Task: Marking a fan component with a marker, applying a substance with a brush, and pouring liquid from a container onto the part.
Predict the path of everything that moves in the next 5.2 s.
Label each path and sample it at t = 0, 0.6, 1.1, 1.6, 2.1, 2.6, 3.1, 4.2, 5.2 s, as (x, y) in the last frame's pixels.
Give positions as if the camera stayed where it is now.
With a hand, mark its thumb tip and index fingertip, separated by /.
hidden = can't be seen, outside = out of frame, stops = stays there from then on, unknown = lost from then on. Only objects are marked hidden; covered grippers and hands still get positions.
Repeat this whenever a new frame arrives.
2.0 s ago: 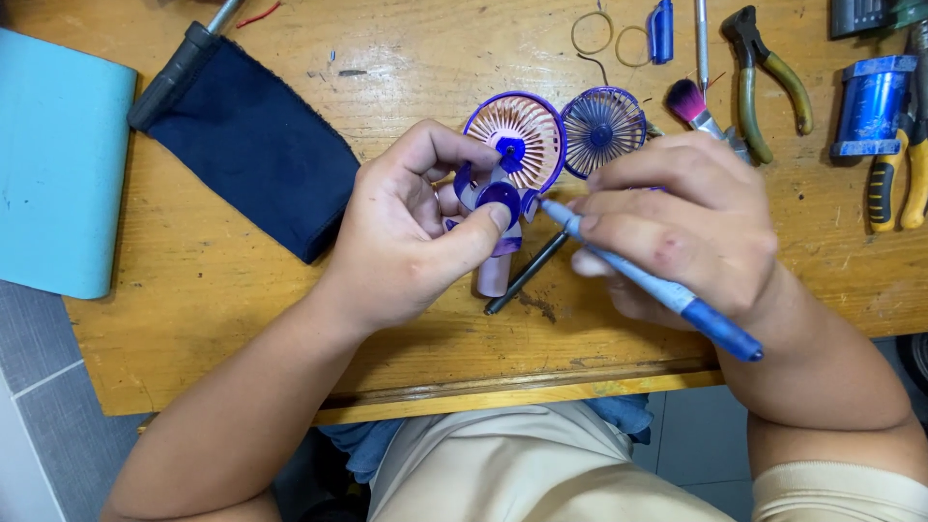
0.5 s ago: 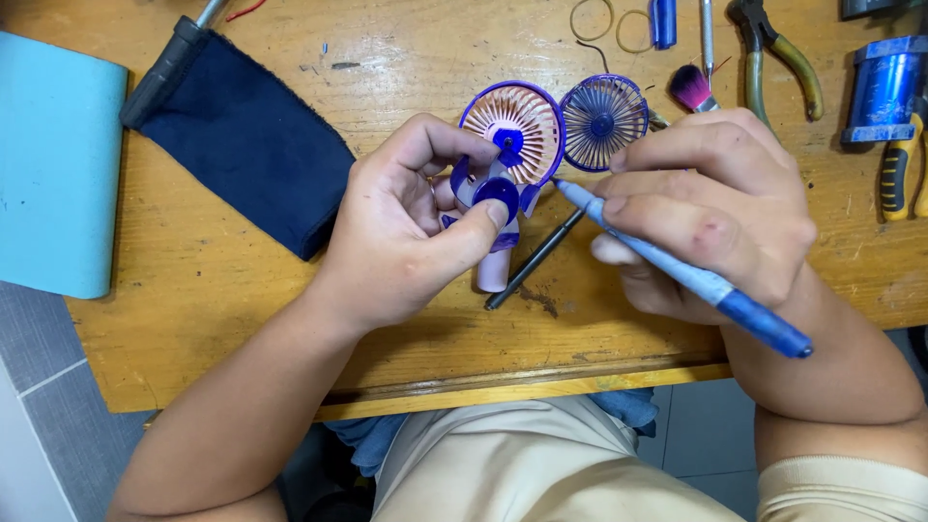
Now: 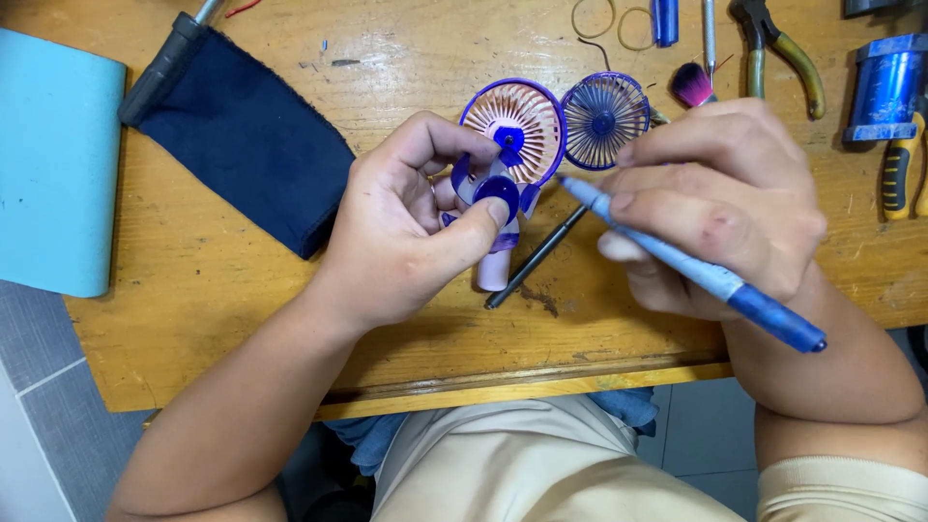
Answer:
blue marker pen: (692, 265) (652, 273) (660, 255) (678, 268) (690, 260) (681, 284) (652, 284) (662, 283) (665, 271)
right hand: (601, 240)/(611, 208) (569, 251)/(584, 224) (588, 235)/(589, 208) (599, 238)/(608, 209) (609, 239)/(612, 208) (603, 269)/(597, 236) (576, 263)/(580, 234) (592, 278)/(582, 235) (591, 261)/(589, 235)

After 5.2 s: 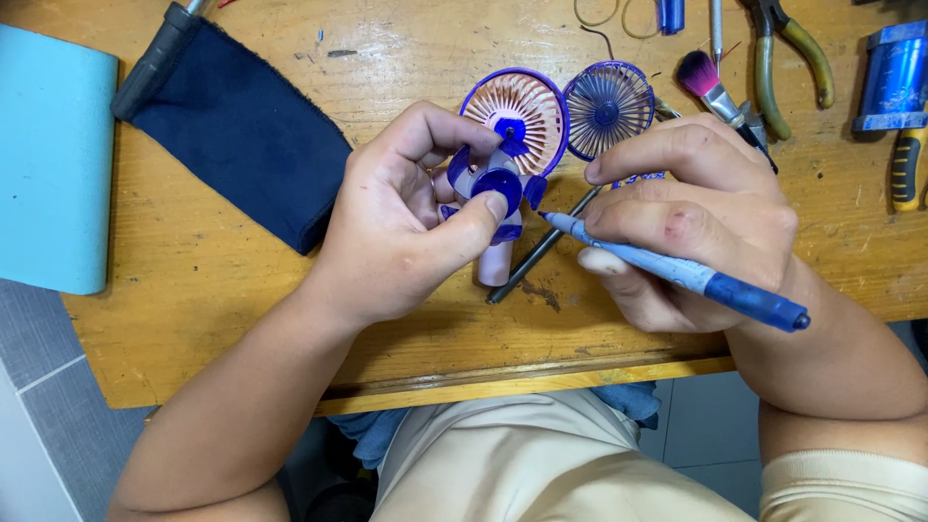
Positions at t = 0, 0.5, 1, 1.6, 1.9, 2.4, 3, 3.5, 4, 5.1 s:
small purple fan propeller: (496, 191) (498, 191) (481, 158) (451, 130) (462, 139) (486, 186) (527, 241) (475, 189) (507, 217) (458, 121)
blue marker pen: (671, 268) (677, 267) (724, 78) (679, 27) (693, 14) (671, 135) (629, 170) (773, 152) (711, 175) (655, 46)
blue marker cap: (671, 15) (671, 15) (675, 11) (679, 9) (680, 8) (574, 162) (555, 194) (525, 142) (563, 174) outside
left hand: (504, 199)/(497, 154) (507, 197)/(496, 152) (484, 165)/(476, 112) (455, 139)/(430, 88) (464, 151)/(445, 72) (496, 198)/(528, 155) (536, 261)/(575, 222) (475, 203)/(511, 148) (506, 228)/(544, 189) (460, 131)/(467, 91)
right hand: (594, 258)/(593, 231) (594, 260)/(592, 224) (687, 30)/(672, 21) (658, 46)/outside (682, 31)/outside (622, 153)/(660, 105) (585, 193)/(600, 139) (745, 158)/(687, 117) (647, 196)/(597, 168) (712, 44)/outside

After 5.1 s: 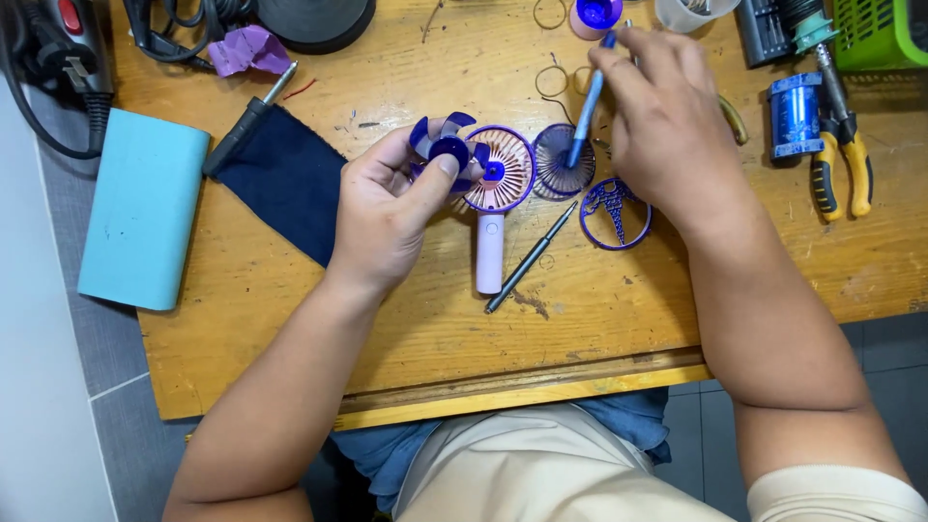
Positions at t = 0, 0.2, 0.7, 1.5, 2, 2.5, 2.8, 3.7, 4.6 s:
small purple fan propeller: (448, 154) (466, 160) (444, 166) (440, 161) (470, 196) (458, 200) (447, 207) (433, 208) (432, 199)
pink-bristled brush with black handle: (658, 139) (658, 139) (658, 139) (530, 168) (531, 196) (512, 200) (519, 196) (493, 229) (532, 237)
left hand: (450, 160)/(454, 134) (469, 170)/(466, 137) (451, 174)/(440, 147) (439, 164)/(444, 124) (444, 173)/(491, 158) (428, 154)/(502, 140) (398, 145)/(483, 143) (378, 158)/(475, 164) (368, 133)/(446, 168)
right hand: (629, 97)/(600, 46) (561, 131)/(574, 68) (680, 62)/(687, 47) (533, 214)/(512, 163) (526, 198)/(528, 182) (519, 198)/(504, 191) (519, 200)/(518, 201) (507, 248)/(484, 228) (553, 239)/(537, 229)

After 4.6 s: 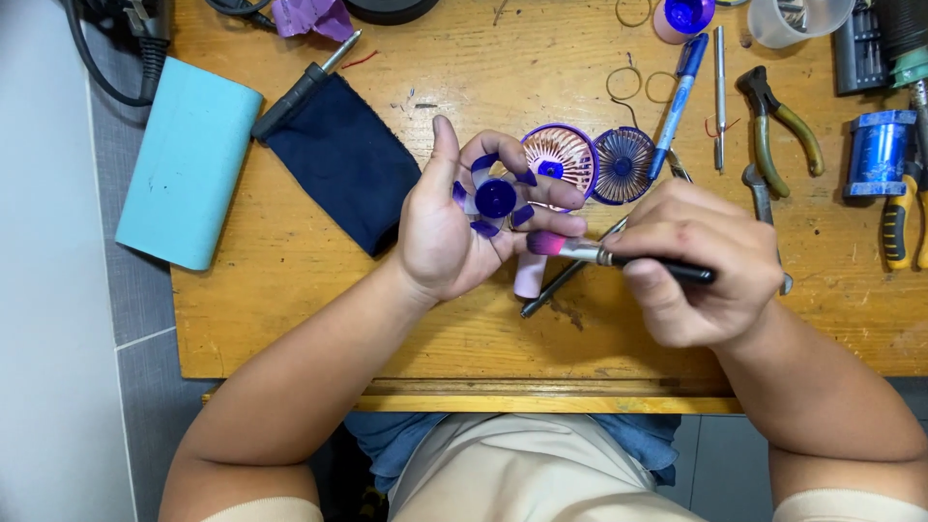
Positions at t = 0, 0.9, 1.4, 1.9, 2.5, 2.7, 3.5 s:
small purple fan propeller: (494, 199) (504, 196) (507, 217) (504, 223) (510, 224) (511, 231) (502, 216)
pink-bristled brush with black handle: (602, 255) (568, 268) (591, 233) (584, 241) (539, 292) (579, 254) (580, 248)
left hand: (438, 121)/(515, 168) (477, 135)/(556, 138) (433, 126)/(576, 159) (455, 146)/(567, 200) (462, 172)/(556, 200) (463, 177)/(566, 202) (452, 161)/(553, 194)
right hand: (631, 263)/(607, 247) (585, 309)/(568, 264) (599, 284)/(596, 241) (598, 289)/(592, 248) (556, 324)/(540, 284) (598, 301)/(591, 254) (594, 293)/(584, 252)

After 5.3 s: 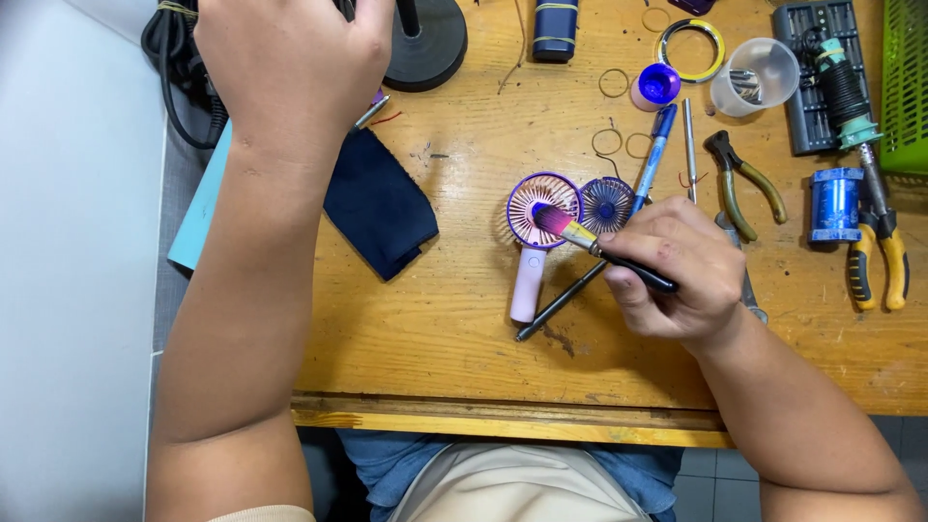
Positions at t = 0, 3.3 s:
pink-bristled brush with black handle: (596, 245) (541, 209)
left hand: outside (523, 202)/(514, 169)

